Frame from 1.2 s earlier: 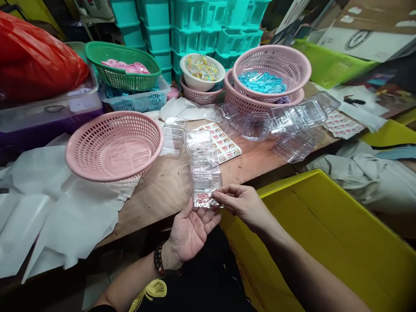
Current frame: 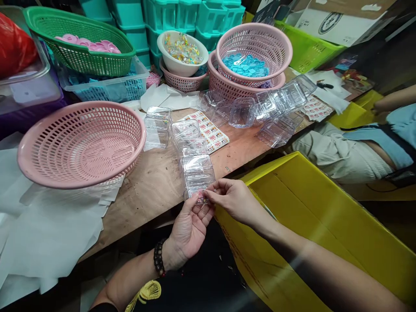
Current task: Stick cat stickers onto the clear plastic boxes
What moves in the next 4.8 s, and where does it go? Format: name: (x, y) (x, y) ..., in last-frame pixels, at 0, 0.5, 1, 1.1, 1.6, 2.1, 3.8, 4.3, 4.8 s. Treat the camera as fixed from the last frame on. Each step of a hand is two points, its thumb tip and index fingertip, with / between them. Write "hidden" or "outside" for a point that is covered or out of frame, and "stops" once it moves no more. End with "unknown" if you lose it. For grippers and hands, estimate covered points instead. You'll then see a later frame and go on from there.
clear plastic box: (201, 196) (201, 194) (195, 222) (186, 224) (174, 222) (124, 274) hidden hidden hidden
clear plastic box: (199, 179) (200, 178) (195, 187) (191, 187) (190, 193) (165, 230) (130, 193) stops
row of clear plastic boxes: (192, 153) (192, 153) (193, 157) (190, 156) (190, 158) (185, 163) stops
left hand: (197, 195)/(201, 192) (192, 194)/(196, 192) (185, 212)/(187, 211) (179, 221)/(182, 218) (161, 217)/(166, 213) (90, 286)/(96, 271) (196, 206)/(197, 202) (236, 214)/(237, 203) (235, 163)/(230, 151)
right hand: (200, 192)/(205, 196) (204, 176)/(215, 163) (192, 173)/(201, 167) (191, 173)/(200, 166) (197, 179)/(207, 170) (175, 197)/(175, 195) unknown

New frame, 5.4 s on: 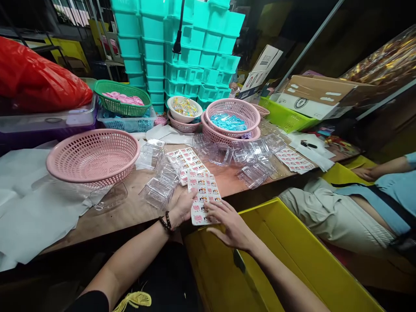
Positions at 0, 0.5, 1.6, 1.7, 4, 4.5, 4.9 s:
clear plastic box: (112, 198) (112, 198) (112, 198) (112, 198) (112, 198) (112, 198) (117, 212)
cat sticker sheet: (205, 198) (177, 245) (146, 263) (146, 263) hidden hidden outside
cat sticker: hidden hidden hidden hidden (90, 250) (93, 259) (115, 221)
left hand: (203, 187)/(206, 185) (175, 215)/(181, 217) (154, 231)/(158, 229) (154, 232)/(159, 229) unknown
right hand: (213, 222)/(207, 215) (182, 220)/(178, 212) (155, 226)/(155, 232) (153, 226)/(155, 232) (111, 247)/(93, 244) (119, 245)/(98, 251) (117, 224)/(125, 221)

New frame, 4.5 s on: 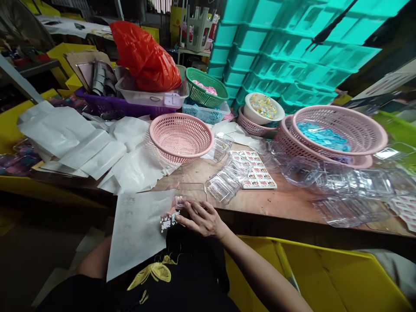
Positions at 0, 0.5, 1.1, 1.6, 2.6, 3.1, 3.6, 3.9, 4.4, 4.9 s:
clear plastic box: (191, 192) (196, 192) (199, 195) (199, 195) (403, 266) hidden hidden hidden hidden hidden
cat sticker sheet: hidden (144, 242) (152, 236) (152, 236) (168, 248) (205, 232) (218, 229) (208, 237) (203, 255) (203, 247)
cat sticker: (169, 220) (210, 202) (197, 199) (197, 199) hidden hidden hidden hidden hidden hidden
right hand: (186, 219)/(175, 216) (216, 206)/(216, 205) (208, 195)/(211, 201) (205, 195)/(210, 201) (354, 259)/(342, 249) unknown

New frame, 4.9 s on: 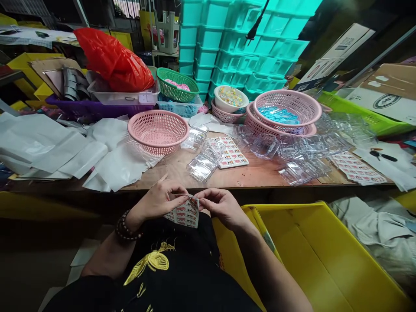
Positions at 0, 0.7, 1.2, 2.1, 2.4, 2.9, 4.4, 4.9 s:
cat sticker sheet: (184, 211) (184, 218) (184, 216) (168, 213) (188, 210) (143, 201) (178, 197) (181, 195)
left hand: (187, 197)/(188, 199) (189, 203)/(190, 205) (189, 199)/(188, 203) (193, 199)/(189, 205) (181, 208)/(186, 198) (186, 170)/(188, 182) (196, 175)/(200, 164) (199, 177)/(206, 163)
right hand: (198, 201)/(196, 200) (193, 203)/(198, 198) (196, 200)/(191, 200) (191, 209)/(196, 186) (196, 204)/(207, 178) (210, 177)/(223, 162) (219, 164)/(221, 173) (219, 164)/(221, 174)

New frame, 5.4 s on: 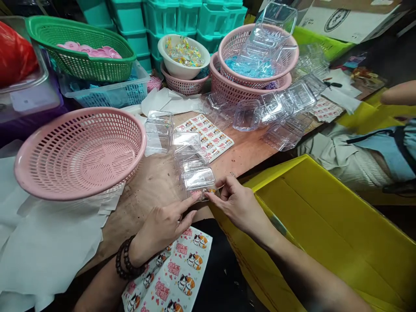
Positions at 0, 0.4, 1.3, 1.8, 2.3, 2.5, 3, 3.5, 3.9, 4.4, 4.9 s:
cat sticker sheet: (172, 273) (181, 291) (198, 289) (202, 221) (202, 217) (203, 218) (200, 211) (201, 222) (199, 231) (210, 247) (214, 258)
left hand: (191, 213)/(201, 193) (190, 206)/(185, 184) (188, 259)/(183, 245) (184, 222)/(183, 227) (184, 216)/(185, 219) (185, 216)/(185, 220) (186, 209)/(183, 215) (186, 224)/(190, 220) (192, 228)/(191, 228) (198, 224)/(196, 210) (195, 217)/(193, 215)
right hand: (207, 189)/(218, 188) (197, 242)/(204, 209) (219, 247)/(208, 271) (210, 176)/(211, 179) (201, 170)/(208, 175) (200, 171)/(208, 175) (196, 173)/(206, 177) (206, 227)/(205, 220) (208, 232)/(205, 215) (207, 214)/(204, 214) (223, 189)/(218, 190)

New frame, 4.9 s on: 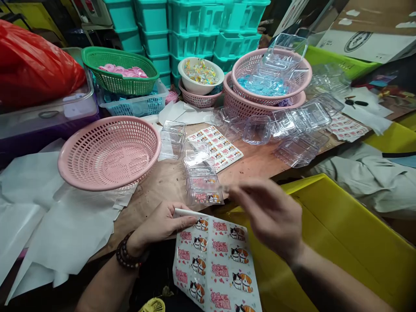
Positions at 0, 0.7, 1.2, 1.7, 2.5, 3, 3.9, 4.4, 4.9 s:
row of clear plastic boxes: (202, 178) (202, 178) (202, 178) (202, 178) (202, 178) (206, 180) (205, 177) (190, 191) (190, 191)
cat sticker sheet: (214, 262) (193, 205) (192, 204) (193, 206) (194, 208) (197, 226) (211, 252) (173, 231) (183, 241)
cat sticker: hidden (195, 145) (195, 145) (196, 146) (197, 149) (195, 151) (191, 156) hidden hidden
left hand: (199, 219)/(197, 220) (182, 188)/(185, 190) (182, 188)/(185, 191) (182, 190)/(185, 193) (185, 191)/(187, 194) (203, 206)/(203, 204) (196, 229)/(198, 231) (152, 205)/(155, 203) (178, 231)/(169, 201)
right hand: (227, 194)/(222, 195) (197, 145)/(205, 147) (197, 144)/(207, 146) (199, 146)/(206, 146) (195, 147)/(210, 149) (192, 155)/(203, 152) (179, 169)/(185, 148) (154, 190)/(158, 176) (197, 215)/(204, 215)

